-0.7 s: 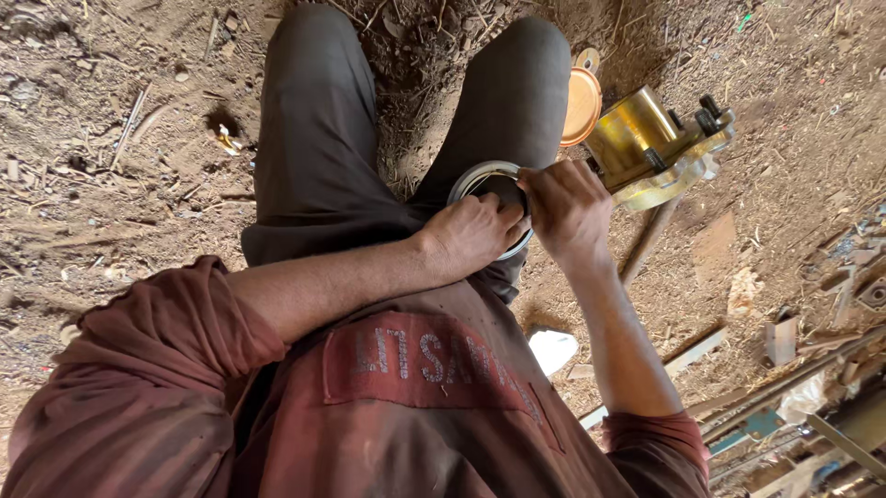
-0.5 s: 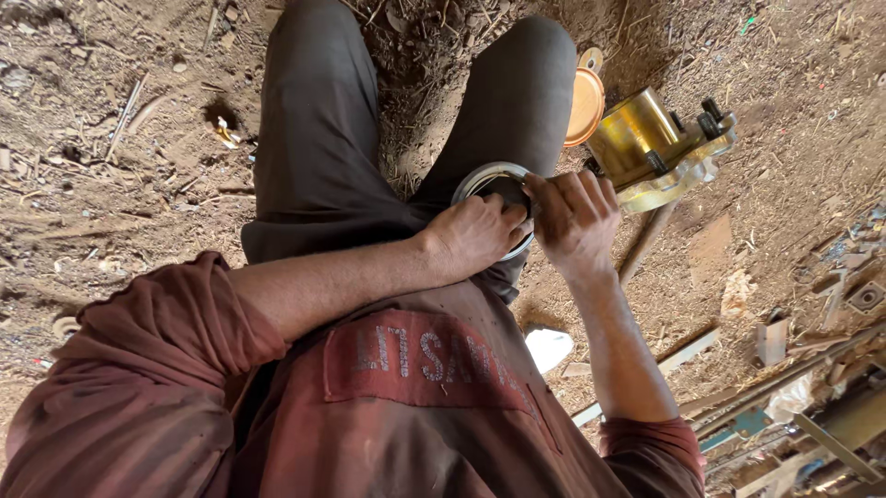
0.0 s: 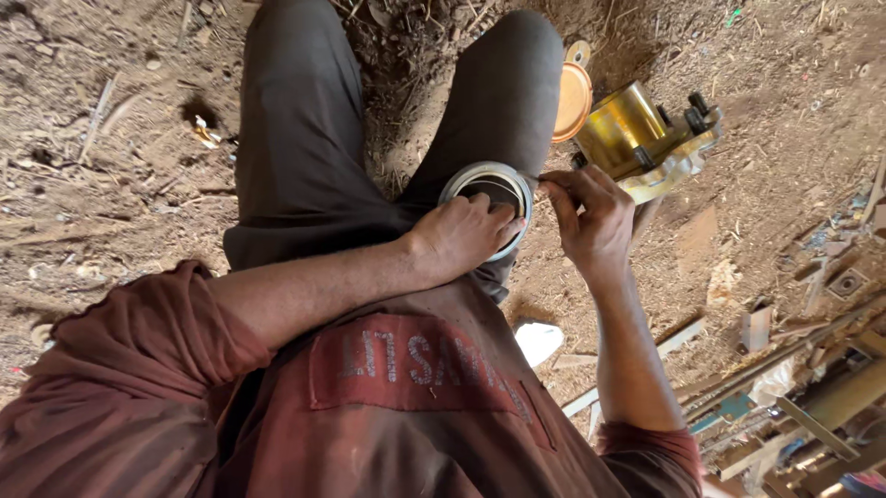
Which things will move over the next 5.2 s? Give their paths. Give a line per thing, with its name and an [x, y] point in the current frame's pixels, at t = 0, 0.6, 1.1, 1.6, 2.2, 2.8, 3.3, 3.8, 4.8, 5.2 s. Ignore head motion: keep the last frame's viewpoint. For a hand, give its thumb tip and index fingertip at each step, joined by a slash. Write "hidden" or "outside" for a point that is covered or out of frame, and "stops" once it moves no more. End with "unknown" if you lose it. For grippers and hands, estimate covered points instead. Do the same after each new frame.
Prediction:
left hand: [484, 235]/[522, 217] [485, 239]/[517, 216] [484, 239]/[515, 216] [480, 239]/[506, 214] [479, 239]/[497, 218] [497, 234]/[520, 213] [494, 242]/[529, 223] [489, 230]/[536, 223] [445, 234]/[502, 231] [438, 241]/[444, 235]
right hand: [549, 181]/[552, 183] [530, 218]/[532, 224] [530, 219]/[533, 224] [526, 193]/[528, 191] [500, 175]/[499, 171] [474, 174]/[475, 175] [456, 188]/[454, 186] [462, 177]/[467, 168] [454, 184]/[458, 181] [463, 193]/[466, 188]

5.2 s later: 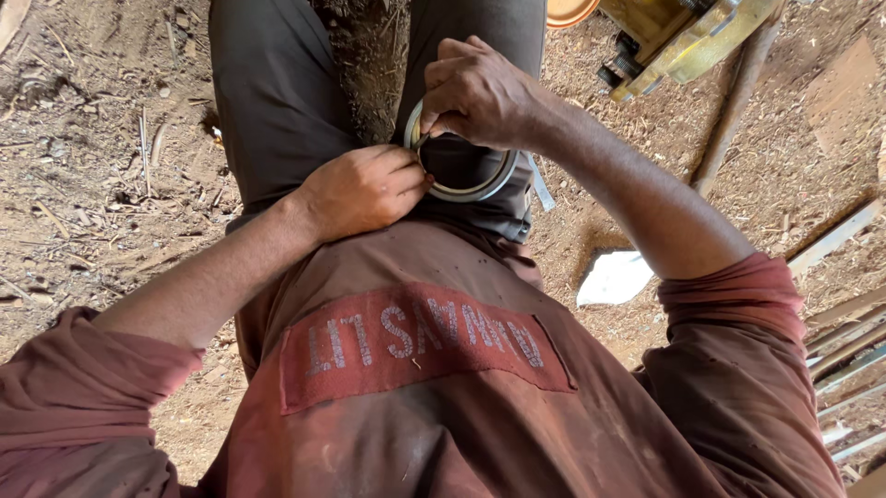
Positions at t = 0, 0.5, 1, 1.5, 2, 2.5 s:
silver metal seal ring: [461, 147] [461, 150] [455, 130] [507, 120] outside hidden
left hand: [410, 194]/[415, 186] [405, 143]/[398, 127] [416, 124]/[411, 99] [425, 117]/[440, 83] outside unknown
right hand: [426, 134]/[429, 127] [424, 139]/[428, 132] [525, 164]/[513, 161] [617, 192]/[630, 142] outside unknown

